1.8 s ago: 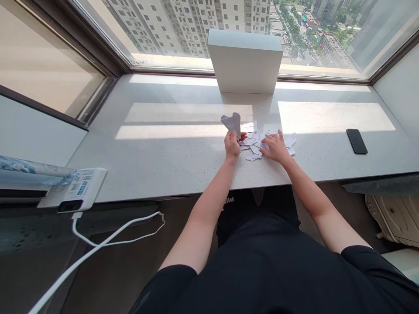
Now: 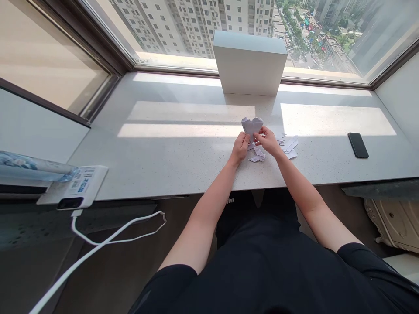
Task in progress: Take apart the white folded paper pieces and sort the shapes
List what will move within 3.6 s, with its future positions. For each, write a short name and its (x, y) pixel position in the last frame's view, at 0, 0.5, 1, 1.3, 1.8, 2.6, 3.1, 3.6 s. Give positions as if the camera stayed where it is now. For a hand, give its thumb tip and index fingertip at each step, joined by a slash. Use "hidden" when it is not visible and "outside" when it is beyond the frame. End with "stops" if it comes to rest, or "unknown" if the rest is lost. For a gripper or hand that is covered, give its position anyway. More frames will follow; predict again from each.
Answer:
stack of folded white paper triangles: (251, 126) (259, 131) (259, 133) (260, 134) (260, 134) (274, 103) stops
left hand: (252, 132)/(250, 141) (256, 136)/(256, 139) (256, 138)/(257, 142) (256, 140)/(258, 142) (256, 141)/(257, 143) (251, 134)/(253, 139) stops
right hand: (249, 132)/(255, 132) (257, 137)/(258, 136) (260, 139)/(260, 139) (260, 141)/(260, 140) (260, 142)/(261, 142) (276, 112)/(277, 106) (274, 110)/(276, 105) (279, 111)/(278, 107)

